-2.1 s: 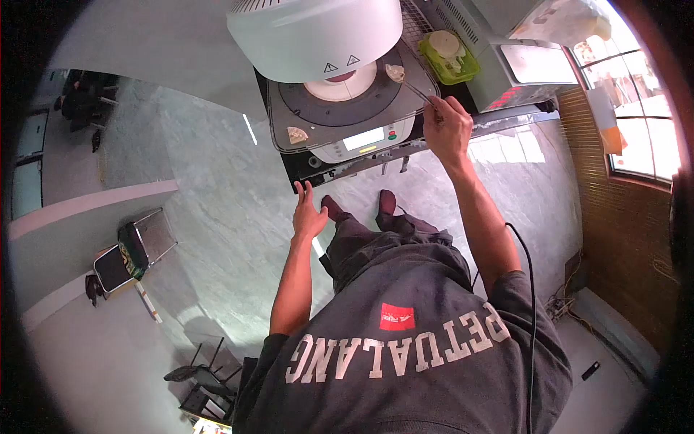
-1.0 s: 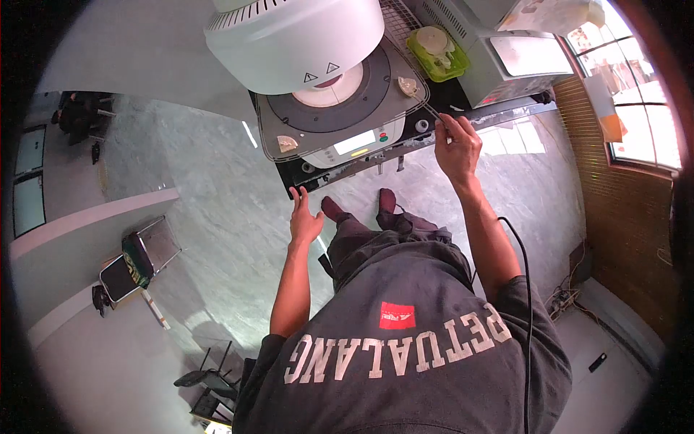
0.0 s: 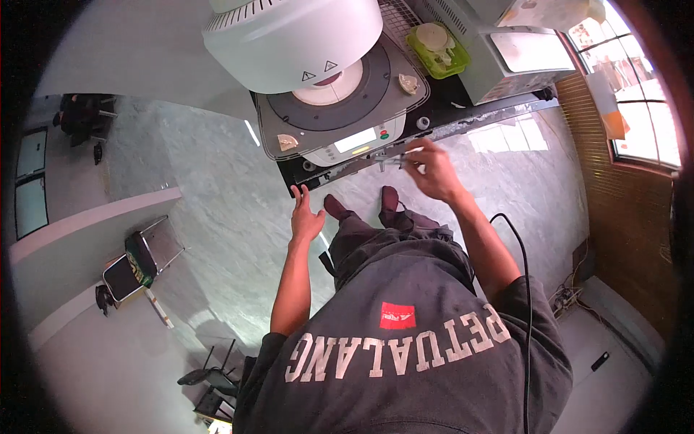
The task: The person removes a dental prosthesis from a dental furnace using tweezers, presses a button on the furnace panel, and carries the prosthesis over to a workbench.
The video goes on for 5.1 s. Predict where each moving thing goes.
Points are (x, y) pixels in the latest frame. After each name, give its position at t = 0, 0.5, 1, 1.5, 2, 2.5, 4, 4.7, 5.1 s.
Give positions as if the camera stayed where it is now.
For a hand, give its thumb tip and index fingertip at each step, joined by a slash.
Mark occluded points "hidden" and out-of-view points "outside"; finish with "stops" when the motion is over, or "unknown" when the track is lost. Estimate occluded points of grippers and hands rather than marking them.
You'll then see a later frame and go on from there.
metal tweezers: (395, 162) (374, 169) (378, 163) (376, 185) (411, 173) (439, 146) (431, 137) (436, 133) (440, 132)
right hand: (408, 165)/(406, 159) (387, 176)/(387, 172) (392, 172)/(388, 165) (384, 187)/(384, 183) (423, 179)/(423, 174) (449, 160)/(448, 155) (440, 149)/(444, 143) (445, 146)/(439, 147) (446, 148)/(444, 151)

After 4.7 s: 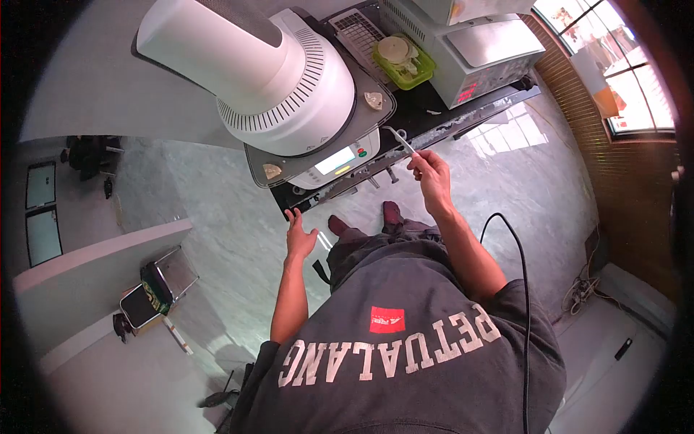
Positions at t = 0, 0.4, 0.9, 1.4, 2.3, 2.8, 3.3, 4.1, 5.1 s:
metal tweezers: (404, 143) (409, 141) (396, 139) (389, 134) (394, 131) (396, 124) (380, 119) (384, 127) (406, 117)
right hand: (414, 154)/(410, 156) (417, 156)/(415, 160) (402, 154)/(407, 155) (393, 149)/(399, 148) (400, 146)/(404, 144) (400, 139)/(405, 138) (384, 135)/(389, 131) (389, 142)/(394, 138) (415, 131)/(412, 133)

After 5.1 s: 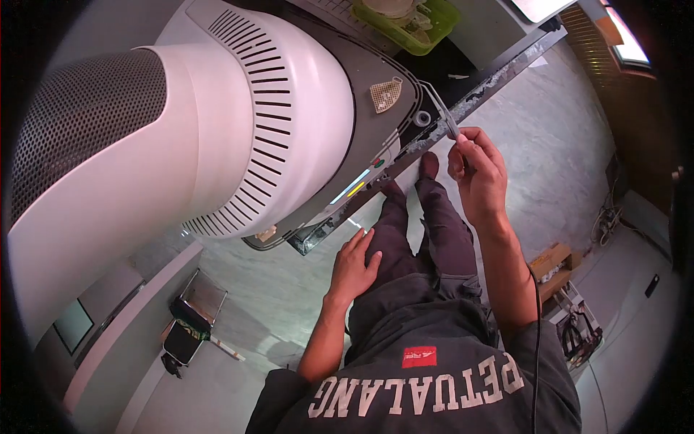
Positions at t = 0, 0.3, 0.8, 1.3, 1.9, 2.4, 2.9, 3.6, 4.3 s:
metal tweezers: (444, 111) (438, 115) (435, 118) (434, 113) (430, 111) (429, 111) (424, 111) (423, 117) (425, 120)
right hand: (464, 136)/(456, 137) (458, 139)/(449, 139) (456, 141)/(444, 142) (452, 130)/(436, 144) (447, 126)/(434, 140) (447, 125)/(435, 140) (443, 129)/(433, 143) (441, 136)/(434, 151) (444, 139)/(436, 153)

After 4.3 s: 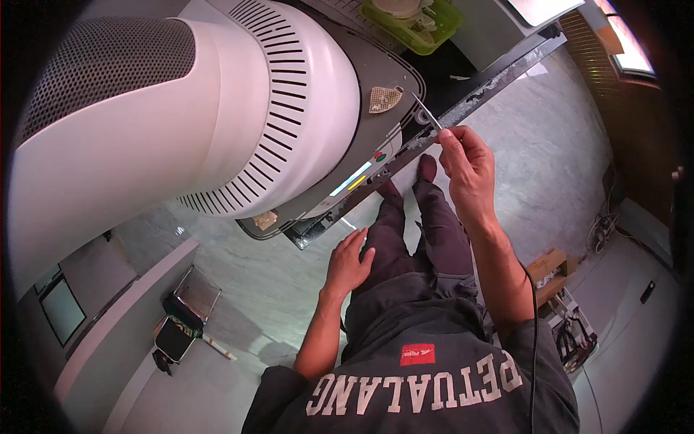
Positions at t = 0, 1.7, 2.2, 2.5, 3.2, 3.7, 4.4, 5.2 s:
metal tweezers: (428, 113) (416, 122) (416, 128) (414, 128) (412, 122) (414, 121) (415, 121) (410, 126)
right hand: (445, 131)/(438, 145) (431, 143)/(434, 149) (425, 149)/(433, 145) (424, 149)/(431, 144) (427, 143)/(427, 146) (428, 140)/(425, 147) (433, 136)/(425, 147) (432, 140)/(423, 156)

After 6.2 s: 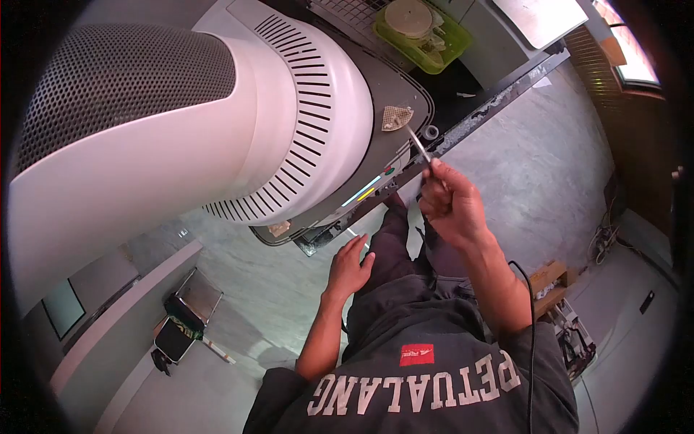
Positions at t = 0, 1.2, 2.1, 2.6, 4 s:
small dental crown: (403, 120) (399, 122) (416, 114) (416, 114) (393, 132)
left hand: (372, 255)/(364, 235) (332, 248)/(331, 243) (329, 249)/(326, 243) (329, 248)/(327, 243) (333, 252)/(323, 238)

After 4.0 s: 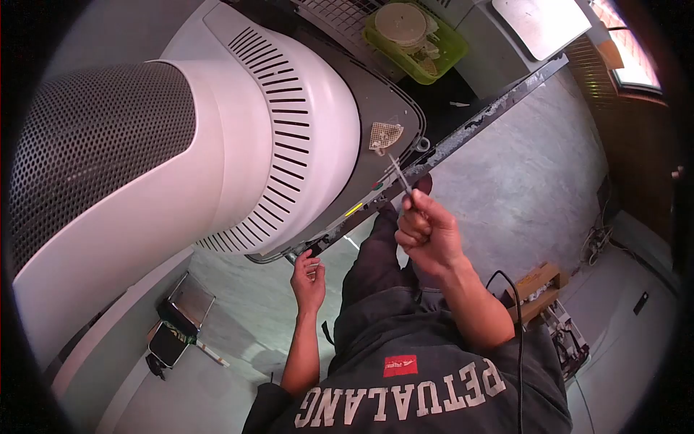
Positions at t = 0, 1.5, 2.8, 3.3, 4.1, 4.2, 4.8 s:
small dental crown: (381, 151) (399, 144) (399, 138) (393, 142) stops
left hand: (321, 265)/(311, 251) (335, 274)/(308, 247) unknown

